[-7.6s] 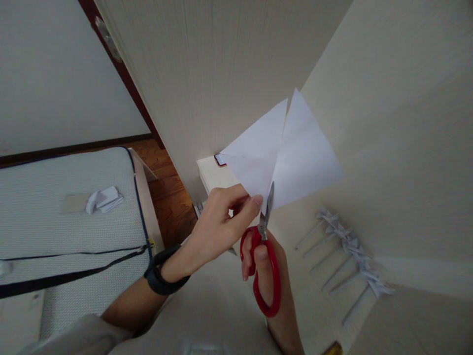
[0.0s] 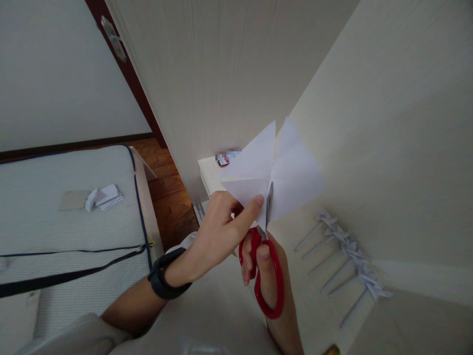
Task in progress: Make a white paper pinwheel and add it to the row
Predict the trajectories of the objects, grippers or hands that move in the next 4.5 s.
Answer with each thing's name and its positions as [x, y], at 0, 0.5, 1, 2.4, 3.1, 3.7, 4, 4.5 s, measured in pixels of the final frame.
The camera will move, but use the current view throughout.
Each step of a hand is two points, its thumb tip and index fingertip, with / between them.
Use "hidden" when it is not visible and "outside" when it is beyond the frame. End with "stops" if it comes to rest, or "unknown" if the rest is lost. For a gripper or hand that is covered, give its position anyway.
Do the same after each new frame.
right hand: [254, 238]/[245, 253] [251, 238]/[246, 254] [256, 239]/[246, 253] [249, 242]/[246, 253] [248, 241]/[247, 253] [246, 242]/[248, 254] stops

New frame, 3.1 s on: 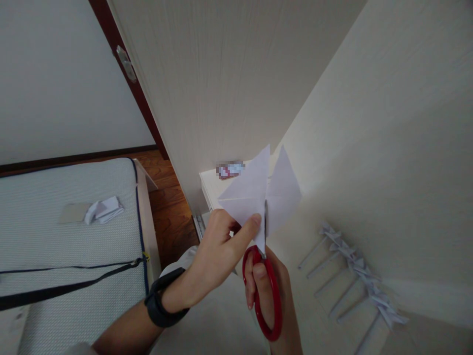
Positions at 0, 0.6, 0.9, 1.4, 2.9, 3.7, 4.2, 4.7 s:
creased white paper square: [266, 194] [267, 194] [267, 194] [267, 194] [284, 208] [288, 207] [263, 181] [264, 185]
red-handled scissors: [262, 258] [263, 258] [262, 258] [261, 258] [351, 262] [331, 250] [280, 256] [271, 255]
left hand: [256, 216]/[247, 236] [257, 216]/[246, 237] [258, 215]/[244, 240] [256, 215]/[244, 239] [278, 242]/[273, 246] [272, 229]/[264, 251] [250, 209]/[248, 228] [249, 212]/[238, 233]
right hand: [247, 259]/[246, 272] [245, 260]/[248, 273] [243, 261]/[248, 273] [243, 262]/[246, 274] [299, 241]/[313, 252] [292, 242]/[294, 250] [282, 278]/[259, 267] unknown

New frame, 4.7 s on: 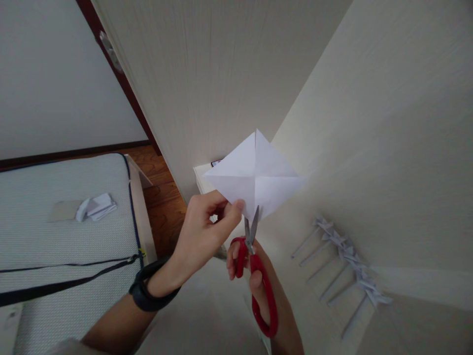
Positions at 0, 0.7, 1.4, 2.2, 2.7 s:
creased white paper square: [256, 176] [260, 177] [262, 170] stops
red-handled scissors: [263, 244] [250, 244] [253, 240] stops
left hand: [240, 203]/[230, 223] [244, 204]/[230, 226] [247, 203]/[240, 221] stops

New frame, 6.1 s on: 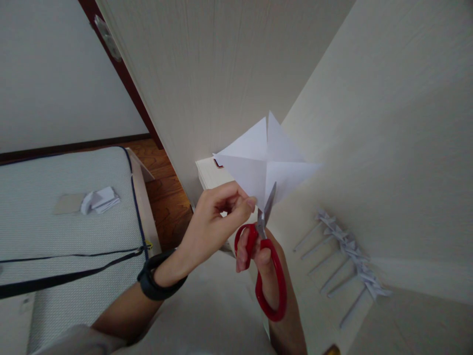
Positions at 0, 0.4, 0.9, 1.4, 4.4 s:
red-handled scissors: [261, 233] [261, 233] [258, 241] [258, 243] [260, 239]
left hand: [252, 200]/[248, 216] [250, 200]/[246, 217] [251, 202]/[237, 220] [251, 201]/[241, 219] [255, 200]/[242, 220]
right hand: [258, 239]/[240, 252] [252, 241]/[244, 252] [249, 251]/[243, 254] [245, 254]/[245, 258] [254, 245]/[244, 258]

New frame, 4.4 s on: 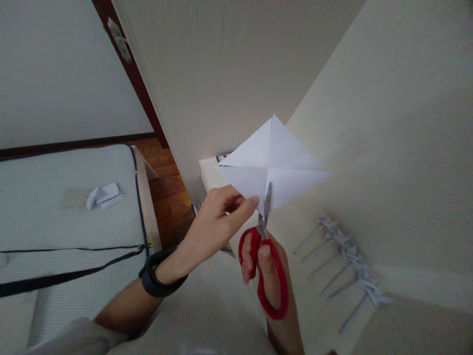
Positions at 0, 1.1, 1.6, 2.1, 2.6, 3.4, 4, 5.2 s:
creased white paper square: [268, 168] [267, 168] [264, 170] [265, 175] [269, 181] [268, 181] [266, 181] [267, 189]
left hand: [258, 198]/[245, 216] [258, 197]/[243, 216] [256, 198]/[245, 215] [256, 197]/[253, 199] [261, 202]/[250, 218] [259, 203]/[246, 216] [258, 203]/[250, 215] [259, 202]/[250, 224]
right hand: [256, 241]/[245, 254] [249, 240]/[246, 252] [247, 245]/[247, 255] [250, 244]/[248, 256] [258, 237]/[247, 254] [254, 237]/[246, 252] [250, 238]/[246, 253] unknown

